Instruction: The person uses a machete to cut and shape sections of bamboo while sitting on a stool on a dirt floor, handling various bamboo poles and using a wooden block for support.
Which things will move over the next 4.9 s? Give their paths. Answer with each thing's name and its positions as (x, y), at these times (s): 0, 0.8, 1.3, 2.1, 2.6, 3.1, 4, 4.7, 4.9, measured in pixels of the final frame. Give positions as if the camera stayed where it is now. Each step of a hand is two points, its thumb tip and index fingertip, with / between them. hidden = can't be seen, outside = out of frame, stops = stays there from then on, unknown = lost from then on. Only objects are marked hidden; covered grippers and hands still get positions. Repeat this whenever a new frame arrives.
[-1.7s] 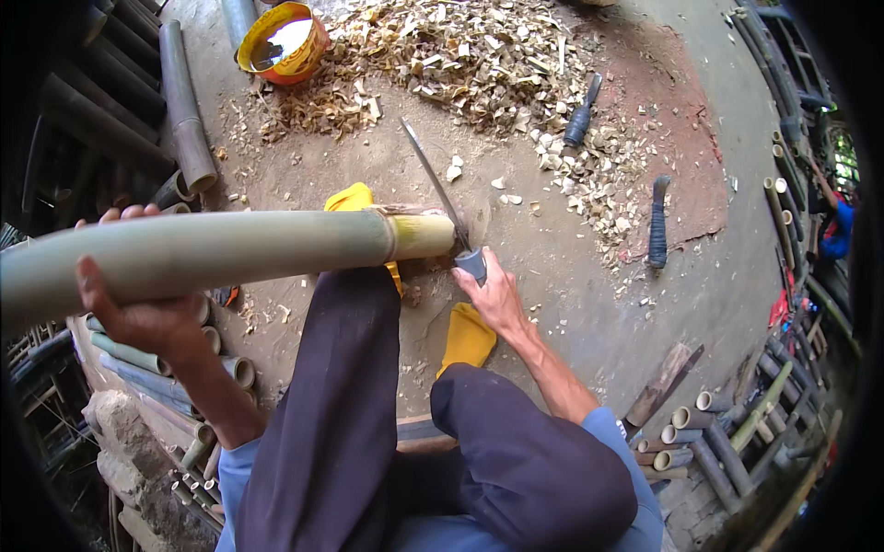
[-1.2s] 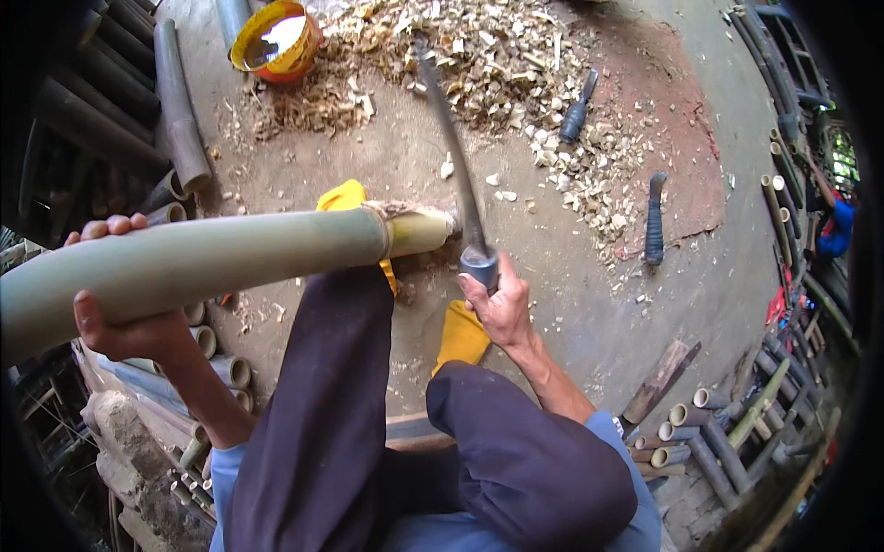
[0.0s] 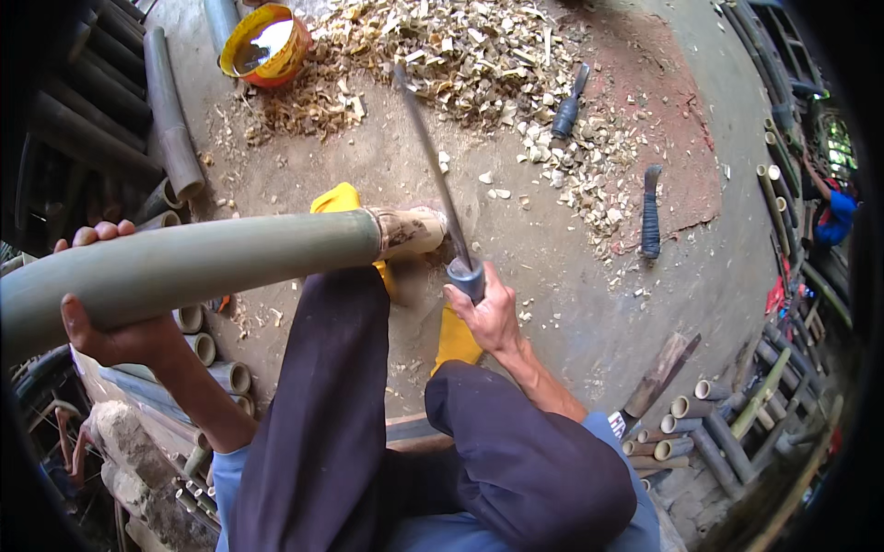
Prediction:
pale shaved bamboo section: (221, 258) (403, 44) (391, 121) (363, 137) (343, 147) (332, 159) (314, 157) (330, 152) (337, 149)
long machete: (439, 186) (538, 194) (347, 246) (347, 190) (340, 234) (290, 266) (284, 245) (306, 238) (353, 145)
left hand: (78, 296)/(81, 227) (429, 186)/(408, 153) (353, 212)/(391, 222) (322, 243)/(376, 254) (311, 254)/(373, 266) (296, 267)/(358, 274) (282, 263)/(345, 269) (299, 255)/(364, 267) (303, 257)/(372, 266)
right hand: (454, 285)/(472, 271) (495, 281)/(503, 273) (440, 297)/(444, 267) (432, 265)/(440, 249) (417, 256)/(432, 235) (394, 277)/(409, 255) (391, 264)/(405, 249) (406, 273)/(409, 256) (426, 214)/(435, 195)

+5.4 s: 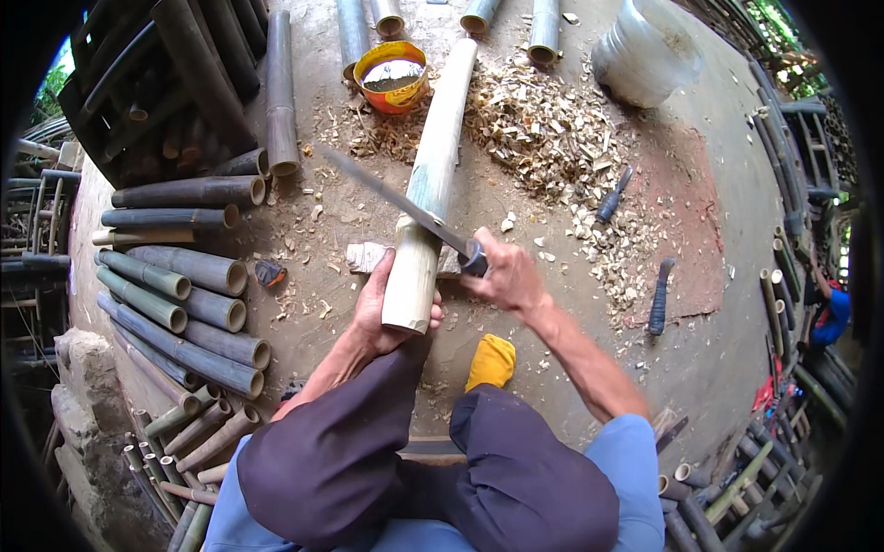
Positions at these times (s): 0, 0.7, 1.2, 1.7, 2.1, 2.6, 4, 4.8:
long machete: (405, 207) (409, 231) (395, 218) (400, 236) (388, 234) (398, 215) (356, 280) (366, 277)
right hand: (465, 268)/(481, 257) (470, 261)/(477, 249) (467, 259)/(479, 245) (458, 262)/(469, 248) (465, 272)/(470, 258) (458, 267)/(469, 252) (441, 291)/(454, 272) (456, 275)/(465, 263)

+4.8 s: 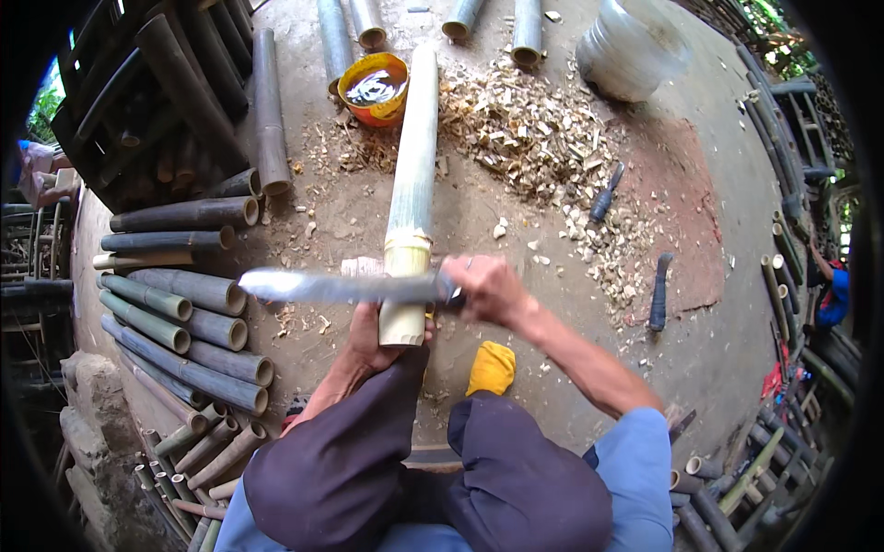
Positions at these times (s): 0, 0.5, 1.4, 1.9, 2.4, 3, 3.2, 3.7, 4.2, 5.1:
pale shaved bamboo section: (413, 186) (414, 184) (477, 174) (327, 277) (321, 344) (332, 346) (322, 344) (299, 341) (297, 344) (334, 343)
long machete: (359, 288) (363, 267) (563, 261) (480, 251) (473, 251) (556, 216) (485, 238) (500, 219) (552, 198) (520, 249)
left hand: (374, 275)/(421, 283) (377, 274)/(423, 285) (470, 140)/(448, 132) (395, 267)/(372, 241) (430, 325)/(394, 274) (446, 321)/(412, 274) (444, 318)/(416, 271) (438, 307)/(416, 266) (443, 304)/(422, 261) (433, 306)/(412, 262)
right hand: (448, 282)/(457, 269) (451, 290)/(459, 273) (533, 331)/(546, 329) (486, 340)/(503, 318) (478, 326)/(496, 312) (503, 333)/(527, 308) (488, 317)/(499, 312) (496, 311)/(503, 310) (508, 331)/(522, 311) (509, 312)/(521, 311)

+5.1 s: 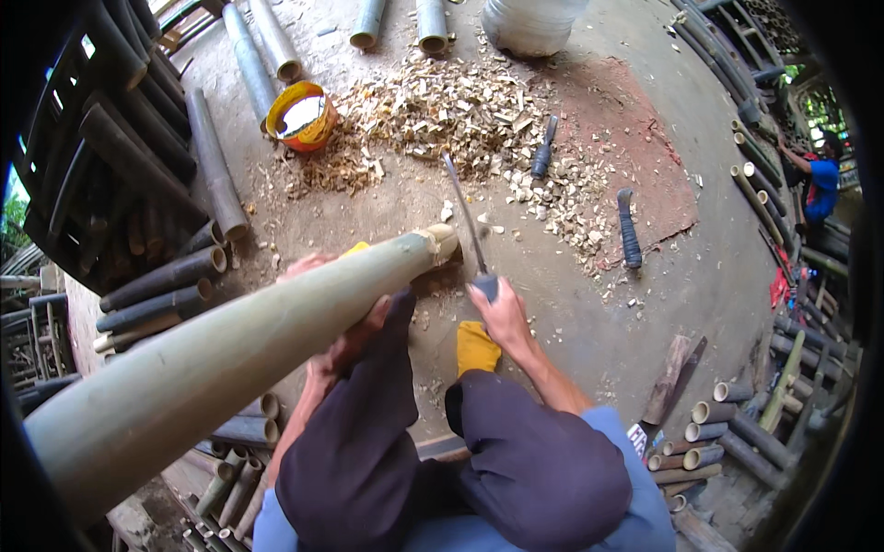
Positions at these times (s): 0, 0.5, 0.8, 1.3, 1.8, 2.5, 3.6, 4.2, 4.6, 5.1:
pale shaved bamboo section: (269, 331) (357, 193) (489, 135) (667, 316) (643, 291) stops
long machete: (470, 228) (593, 194) (566, 186) (566, 186) (566, 186) (566, 186) (563, 177) (464, 221) (426, 226) (428, 230)
green bamboo section: (154, 387) (154, 387) (154, 387) (154, 387) (154, 387) (150, 393) (181, 351) (292, 217) (306, 209) (301, 210)
left hand: (384, 297)/(352, 261) (331, 210)/(315, 173) (529, 189)/(506, 162) (281, 295)/(273, 293) (209, 294)/(216, 311) (193, 402)/(191, 404) (124, 368)/(130, 347) (265, 210)/(257, 194) (273, 208)/(264, 185) (271, 214)/(261, 183)
right hand: (472, 288)/(486, 285) (577, 229)/(598, 221) (484, 311)/(509, 278) (619, 345)/(631, 338) (587, 295)/(596, 276) (571, 319)/(573, 306) (541, 214)/(564, 208) (474, 296)/(485, 280) (448, 294)/(461, 280) (448, 297)/(459, 283)

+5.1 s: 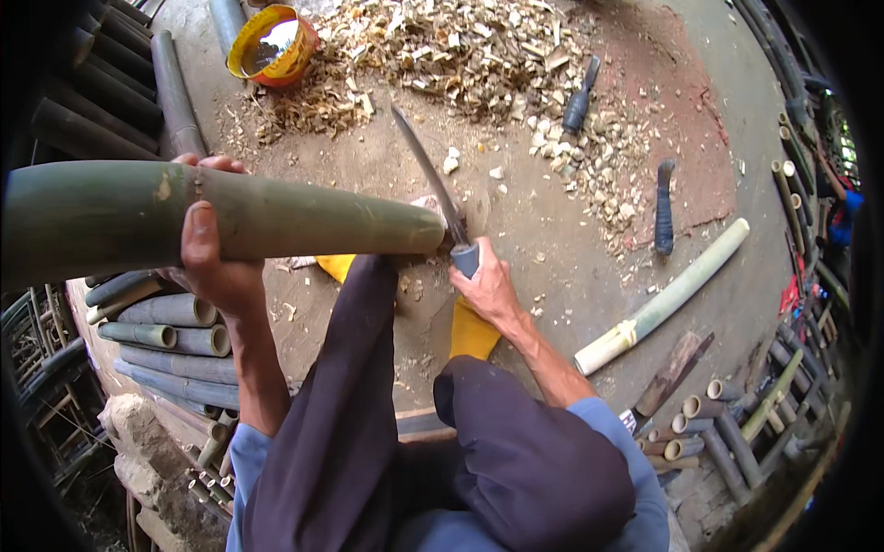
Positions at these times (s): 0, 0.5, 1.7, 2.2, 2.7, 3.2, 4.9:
long machete: (438, 193) (463, 159) (438, 177) (508, 152) (444, 188) (440, 187) (451, 167)
green bamboo section: (228, 217) (222, 230) (223, 234) (236, 236) (232, 239) (227, 251) (217, 255)
left hand: (193, 218)/(190, 155) (194, 263)/(163, 170) (165, 250)/(137, 176) (180, 262)/(148, 172) (178, 280)/(147, 175) (158, 284)/(136, 204) (141, 304)/(117, 212)
right hand: (454, 270)/(469, 253) (462, 261)/(486, 242) (455, 266)/(474, 241) (465, 267)/(487, 252) (462, 261)/(477, 247) (465, 258)/(479, 243) (455, 266)/(473, 250)

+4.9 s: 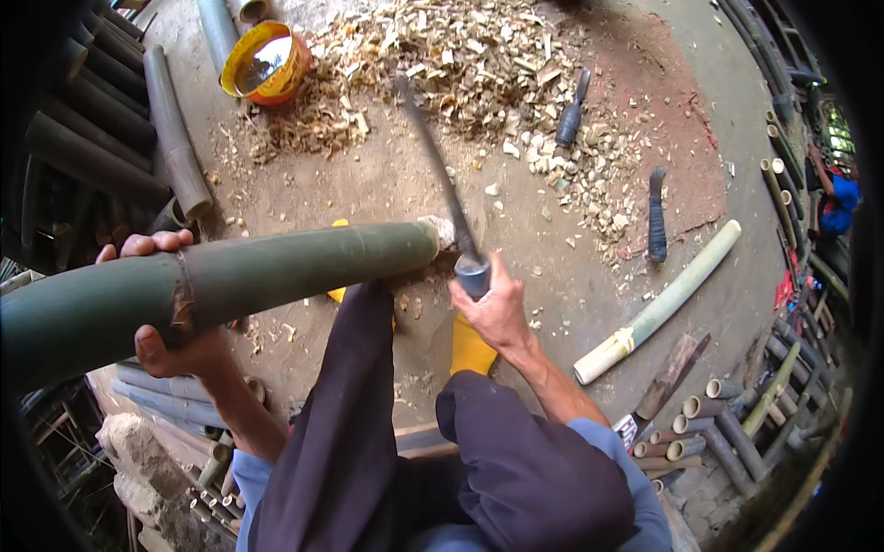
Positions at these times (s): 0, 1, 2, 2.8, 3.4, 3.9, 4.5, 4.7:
long machete: (445, 186) (428, 198) (430, 188) (439, 187) (504, 164) (432, 198) (444, 183) (442, 207)
green bamboo section: (218, 284) (225, 280) (210, 285) (224, 300) (231, 293) (232, 301) (220, 294) (230, 295)
left hand: (143, 336)/(114, 240) (125, 318)/(117, 248) (124, 344)/(100, 257) (156, 400)/(99, 273) (122, 354)/(97, 270) (137, 378)/(103, 279) (100, 376)/(75, 281) (126, 398)/(77, 287)

